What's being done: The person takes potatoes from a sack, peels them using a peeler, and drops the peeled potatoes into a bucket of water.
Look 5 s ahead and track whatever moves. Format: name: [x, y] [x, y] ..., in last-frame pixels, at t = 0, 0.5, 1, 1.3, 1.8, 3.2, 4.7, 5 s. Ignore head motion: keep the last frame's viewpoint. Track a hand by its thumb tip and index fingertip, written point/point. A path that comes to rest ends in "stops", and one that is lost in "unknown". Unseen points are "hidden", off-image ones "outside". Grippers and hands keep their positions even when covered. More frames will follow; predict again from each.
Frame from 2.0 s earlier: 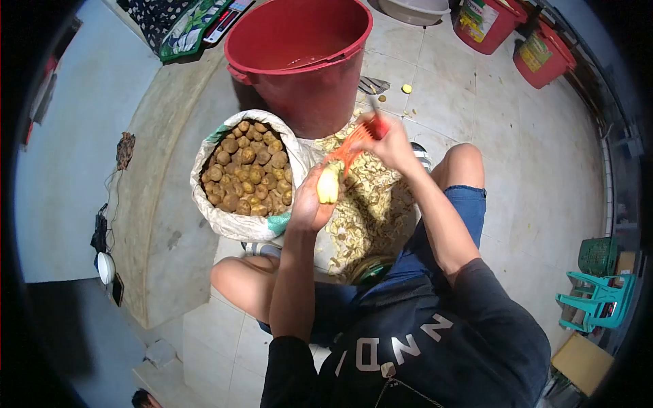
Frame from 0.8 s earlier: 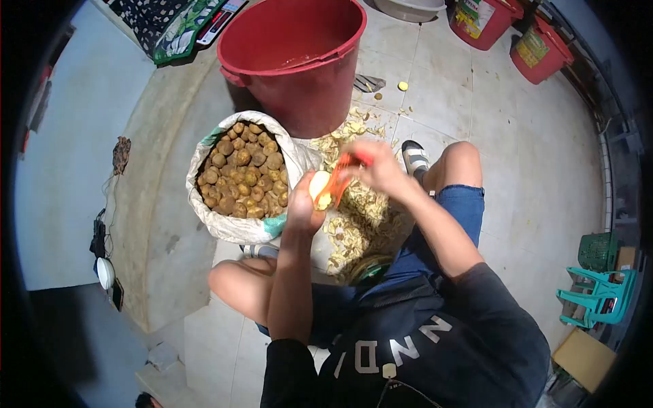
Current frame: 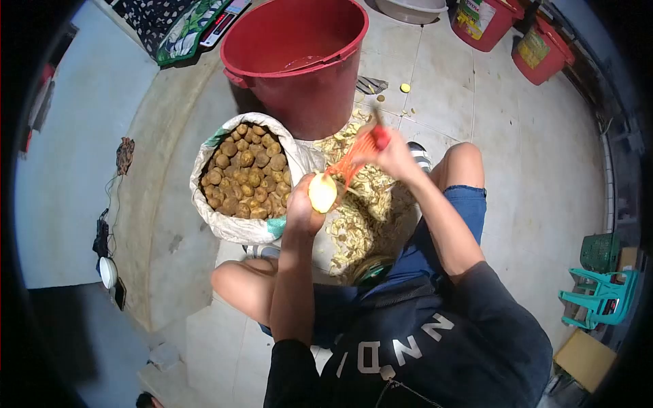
orange peeler: [350, 161] [355, 150] [335, 196] [335, 198] [364, 141] [351, 160] [386, 150] [384, 149]
red-handled knife: [380, 131] [385, 121] [364, 173] [363, 177] [395, 117] [374, 130] [397, 121] [393, 123]
left hand: [309, 175]/[322, 174] [322, 180]/[330, 179] [315, 172]/[327, 171] [319, 173]/[331, 171] [312, 173]/[323, 173] [311, 174]/[320, 179] [277, 175]/[274, 176] [273, 169]/[271, 167]
right hand: [353, 160]/[358, 140] [355, 146]/[361, 127] [348, 182]/[348, 156] [349, 194]/[344, 166] [366, 140]/[371, 125] [353, 159]/[355, 142] [393, 139]/[398, 125] [388, 142]/[396, 127]

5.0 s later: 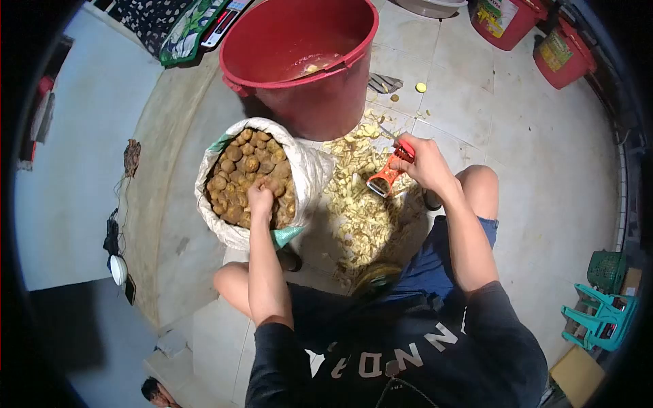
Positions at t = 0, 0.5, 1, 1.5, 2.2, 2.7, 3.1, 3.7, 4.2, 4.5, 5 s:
orange peeler: [388, 173] [357, 182] [341, 201] [352, 186] [349, 183] [339, 212] [355, 174] [345, 195] [344, 210] [344, 210] [351, 192]
red-handled knife: [400, 144] [381, 152] [357, 176] [373, 157] [371, 156] [356, 188] [383, 146] [366, 170] [359, 186] [358, 188] [373, 160]
small potato: [273, 188] [308, 196] [326, 210] [328, 211] [329, 213] stops
left hand: [275, 182]/[274, 178] [298, 178]/[309, 180] [319, 194]/[327, 192] [321, 195]/[328, 194] [321, 199]/[331, 199] [325, 197]/[334, 197] [325, 201]/[334, 202] [329, 207]/[335, 207] [323, 197]/[335, 201] stops
right hand: [393, 165]/[403, 148] [358, 181]/[373, 161] [342, 199]/[349, 173] [351, 188]/[356, 165] [353, 184]/[359, 163] [346, 202]/[348, 178] [356, 175]/[365, 155] [349, 189]/[356, 163] [348, 201]/[352, 175] [349, 201]/[351, 179] [348, 197]/[352, 172]

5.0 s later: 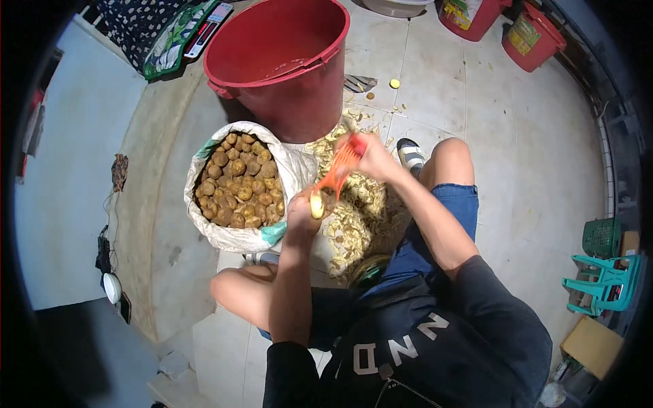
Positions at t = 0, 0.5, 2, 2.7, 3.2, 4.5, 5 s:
orange peeler: [338, 171] [343, 154] [331, 187] [335, 180] [330, 195] [338, 168] [341, 160]
red-handled knife: [355, 139] [368, 124] [349, 160] [349, 154] [345, 169] [358, 134] [365, 127]
small potato: [318, 204] [319, 206] [317, 202] [321, 204] [317, 202] [292, 190] [313, 196]
left hand: [314, 187]/[326, 187] [310, 186]/[322, 192] [316, 189]/[322, 189] [312, 185]/[322, 187] [313, 183]/[322, 188] [283, 182]/[297, 184] [304, 184]/[316, 189]
right hand: [335, 176]/[336, 153] [342, 160]/[347, 138] [334, 181]/[334, 160] [336, 174]/[339, 150] [335, 179]/[335, 153] [338, 164]/[344, 150] [339, 167]/[340, 148]

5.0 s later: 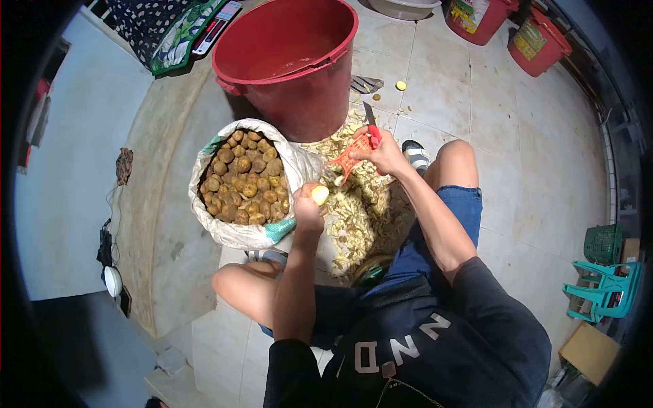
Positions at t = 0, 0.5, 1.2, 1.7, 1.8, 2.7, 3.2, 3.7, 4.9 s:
orange peeler: [348, 159] [354, 152] [367, 151] [359, 146] [359, 148] [348, 157] [349, 155] [348, 158] [343, 172]
red-handled knife: [372, 126] [374, 115] [373, 124] [364, 122] [364, 123] [366, 127] [370, 125] [367, 127] [359, 133]
small potato: [318, 194] [292, 195] [257, 175] [237, 164] [234, 162] [316, 214] [315, 213] [314, 213] [308, 208]
round potato: hidden hidden hidden [227, 149] [232, 146] [326, 194] [325, 191] [324, 188] [331, 197]
left hand: [310, 182]/[322, 187] [277, 183]/[286, 182] [231, 158]/[223, 150] [232, 149]/[225, 145] [233, 145]/[228, 144] [329, 208]/[325, 180] [323, 205]/[320, 177] [320, 203]/[317, 174] [329, 212]/[326, 181]
right hand: [346, 165]/[346, 147] [359, 145]/[363, 127] [371, 142]/[375, 126] [362, 139]/[367, 124] [361, 141]/[366, 125] [348, 159]/[352, 141] [348, 160]/[352, 142] [346, 161]/[351, 143] [346, 167]/[349, 146]

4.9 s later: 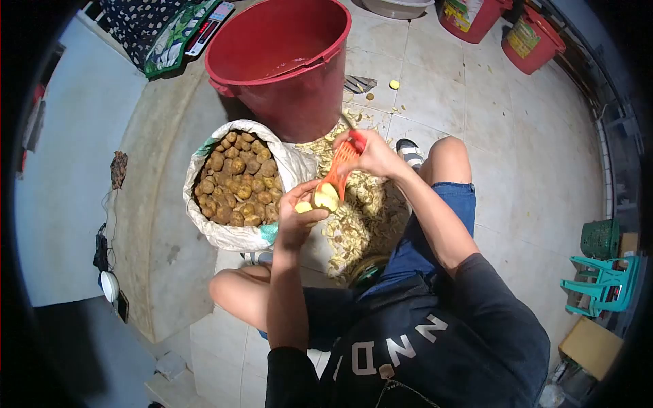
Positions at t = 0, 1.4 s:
round potato: [325, 197] [310, 152]
left hand: [323, 212]/[321, 181] [303, 186]/[305, 170]

